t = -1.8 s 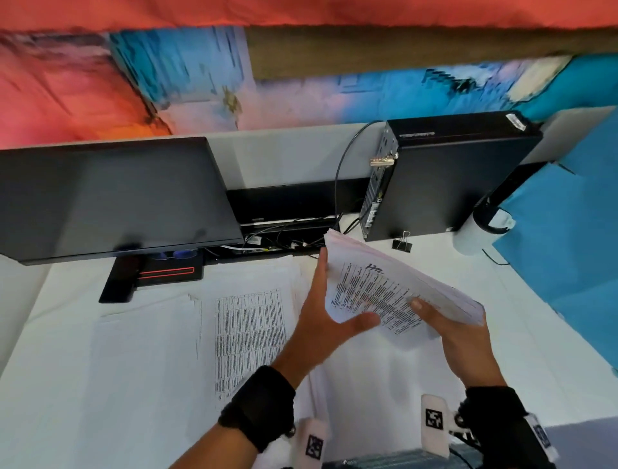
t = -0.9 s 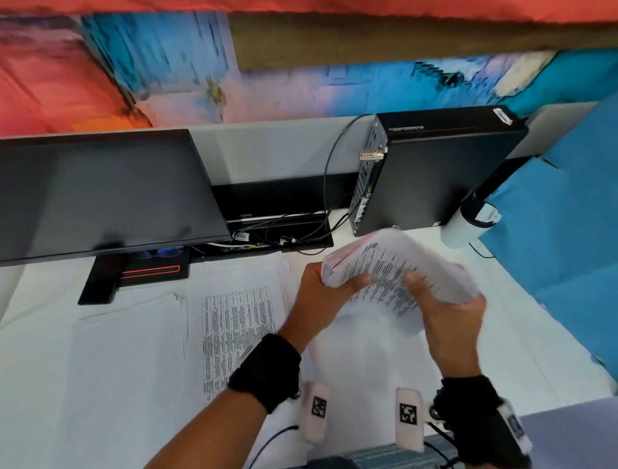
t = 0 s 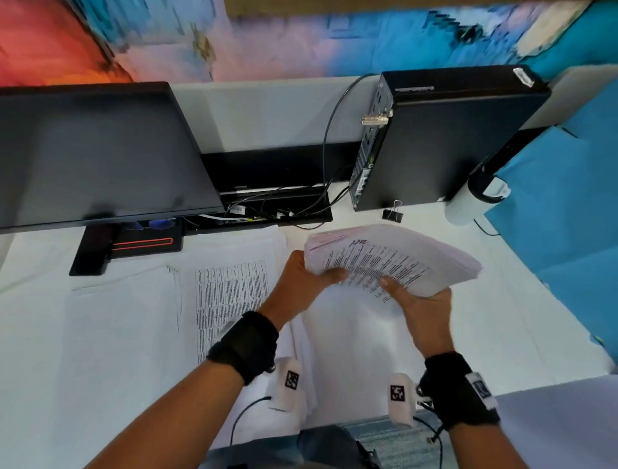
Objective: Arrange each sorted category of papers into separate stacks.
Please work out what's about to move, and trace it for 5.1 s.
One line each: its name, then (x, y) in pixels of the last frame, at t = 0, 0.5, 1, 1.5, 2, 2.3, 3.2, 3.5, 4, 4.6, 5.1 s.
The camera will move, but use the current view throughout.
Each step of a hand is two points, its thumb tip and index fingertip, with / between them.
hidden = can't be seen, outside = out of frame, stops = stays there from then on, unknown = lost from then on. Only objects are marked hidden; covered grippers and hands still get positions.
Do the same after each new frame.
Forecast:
paper stack marked HR: (388, 263) (385, 255) (375, 304) stops
unlabelled stack of printed tables: (230, 305) (230, 305) (230, 305) (230, 305) (216, 328) (214, 326) (169, 340) (153, 335) (8, 318) outside (221, 286)
left hand: (350, 271)/(352, 248) (349, 281)/(346, 268) (343, 319)/(336, 319) (205, 319)/(183, 311) (211, 334)/(202, 327) (215, 322)/(212, 314) (148, 331)/(134, 312) (183, 325)/(184, 318) (105, 315)/(81, 279) (114, 319)/(98, 289) (261, 243)/(259, 224)
right hand: (385, 283)/(399, 262) (397, 286)/(404, 275) (391, 307)/(402, 303) (285, 309)/(299, 298) (263, 321)/(288, 306) (260, 311)/(277, 297) (231, 328)/(236, 318) (244, 331)/(249, 312) (184, 309)/(195, 279) (161, 320)/(166, 291) (285, 288)/(304, 269)

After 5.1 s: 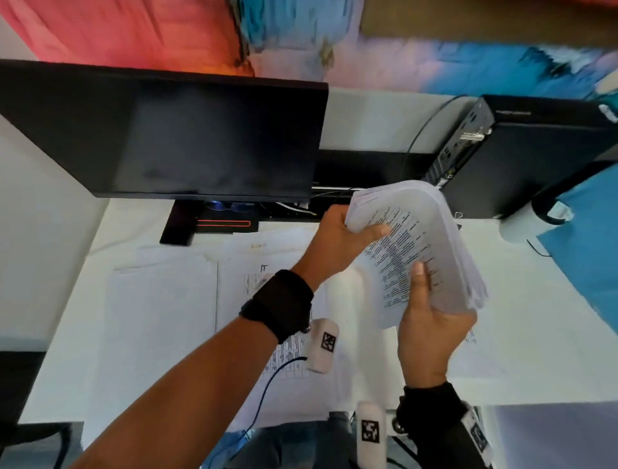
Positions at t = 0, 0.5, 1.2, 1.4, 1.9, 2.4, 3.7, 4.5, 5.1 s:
unlabelled stack of printed tables: (410, 250) (403, 258) (396, 256) (394, 256) (392, 255) (415, 247) (393, 241) (417, 249) (403, 250)
left hand: (385, 228)/(385, 212) (378, 263)/(380, 244) (350, 206)/(366, 219) (343, 212)/(361, 213) (342, 201)/(354, 201) (390, 244)/(391, 225) (356, 237)/(339, 207) (371, 250)/(380, 234) (364, 257)/(362, 240)
right hand: (418, 266)/(434, 253) (400, 273)/(419, 259) (465, 252)/(431, 247) (458, 250)/(436, 243) (452, 253)/(439, 245) (415, 247)/(429, 238) (436, 267)/(444, 247) (424, 276)/(445, 259) (416, 288)/(426, 276)

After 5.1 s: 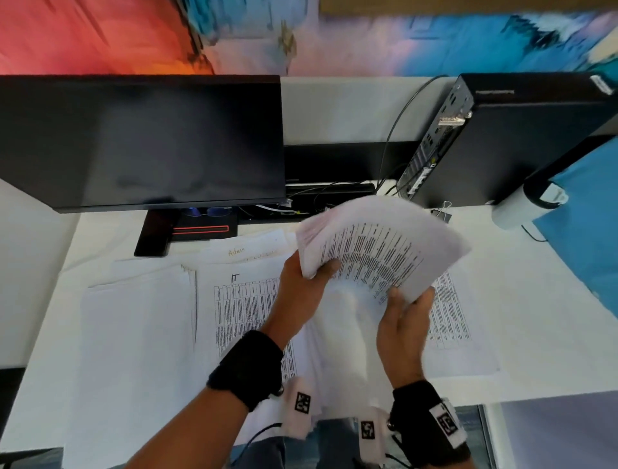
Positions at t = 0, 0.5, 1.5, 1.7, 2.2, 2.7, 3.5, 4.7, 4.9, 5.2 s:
unlabelled stack of printed tables: (379, 251) (380, 267) (432, 305) (435, 302) (434, 303) (429, 303) (428, 301) (447, 299) stops
paper stack marked IT: (245, 321) (245, 321) (245, 321) (245, 321) (245, 321) (245, 321) (245, 321) (245, 321) (245, 344) (245, 341)
left hand: (338, 262)/(333, 244) (343, 278)/(339, 259) (406, 307)/(393, 313) (403, 304)/(396, 311) (394, 306)/(392, 307) (389, 306)/(386, 303) (411, 309)/(386, 303) (246, 297)/(228, 261) (240, 302)/(230, 268) (231, 299)/(237, 282)
right hand: (395, 290)/(405, 278) (381, 302)/(394, 278) (479, 320)/(480, 310) (480, 317)/(481, 306) (476, 319)/(475, 307) (469, 316)/(470, 309) (463, 304)/(466, 309) (288, 334)/(305, 316) (291, 332)/(311, 307) (292, 330)/(311, 307)

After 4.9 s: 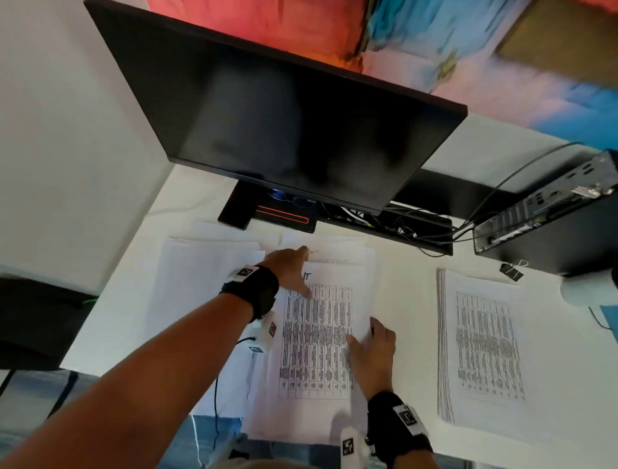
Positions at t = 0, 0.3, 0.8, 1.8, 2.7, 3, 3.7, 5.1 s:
paper stack marked IT: (317, 340) (322, 340) (461, 310) (484, 296) (493, 333) (494, 332) (486, 336) (499, 329)
left hand: (311, 297)/(304, 260) (314, 294)/(318, 277) (416, 300)/(408, 298) (443, 281)/(435, 267) (470, 322)/(466, 299) (485, 307)/(469, 283) (454, 269)/(452, 263) (443, 321)/(436, 294)
right hand: (348, 340)/(370, 322) (350, 339)/(371, 322) (464, 319)/(469, 310) (478, 337)/(513, 327) (479, 346)/(505, 334) (490, 349)/(515, 341) (492, 355)/(501, 342) (502, 370)/(520, 358)

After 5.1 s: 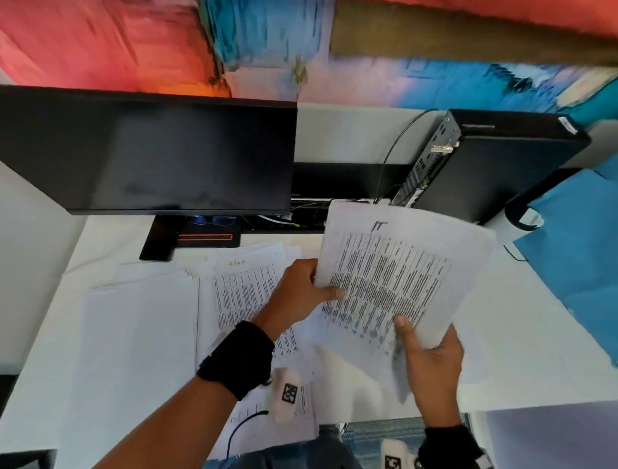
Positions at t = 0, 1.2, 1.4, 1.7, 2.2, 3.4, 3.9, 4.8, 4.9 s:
paper stack marked IT: (388, 285) (347, 236) (348, 233) (345, 221) (325, 284) (292, 321) (331, 305) (369, 285) (395, 276)
left hand: (345, 293)/(340, 271) (310, 237)/(314, 222) (307, 232)/(313, 219) (304, 228)/(310, 214) (305, 274)/(302, 271) (273, 317)/(268, 310) (301, 304)/(302, 299) (347, 290)/(341, 277) (359, 287)/(355, 276)
right hand: (399, 321)/(412, 306) (399, 304)/(404, 284) (419, 296)/(429, 278) (428, 295)/(443, 264) (400, 303)/(399, 289) (342, 351)/(342, 347) (357, 309)/(359, 299) (382, 318)/(393, 316) (416, 310)/(426, 302)

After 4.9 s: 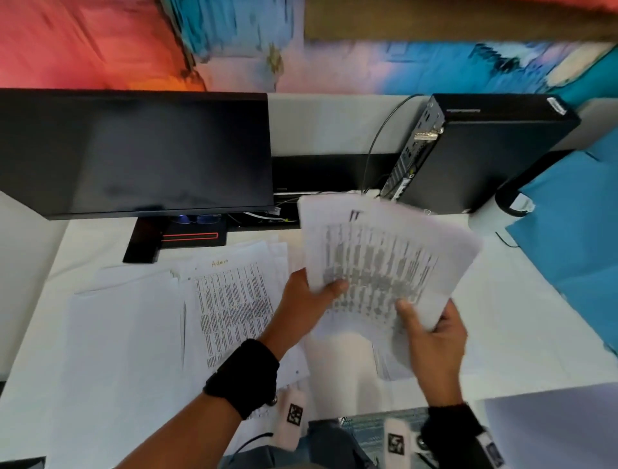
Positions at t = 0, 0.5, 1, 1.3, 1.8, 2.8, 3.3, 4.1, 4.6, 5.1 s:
paper stack marked IT: (380, 271) (421, 305) (416, 301) (414, 301) stops
paper stack marked Admin: (235, 311) (235, 311) (235, 311) (235, 311) (235, 311) (240, 317) (252, 322) (250, 324) (245, 329) (245, 326)
left hand: (343, 283)/(339, 272) (388, 318)/(382, 316) (381, 313)/(379, 311) (378, 315)/(374, 312) (374, 313)/(371, 308) (219, 343)/(191, 333) (230, 346)/(204, 322) (224, 342)/(209, 332) (221, 351)/(207, 333) (214, 353)/(213, 342)
right hand: (401, 305)/(410, 296) (445, 307)/(451, 302) (438, 302)/(443, 298) (432, 304)/(441, 299) (432, 305)/(443, 298) (271, 324)/(283, 306) (278, 334)/(306, 312) (286, 343)/(300, 318) (274, 344)/(293, 312) (262, 345)/(290, 316)

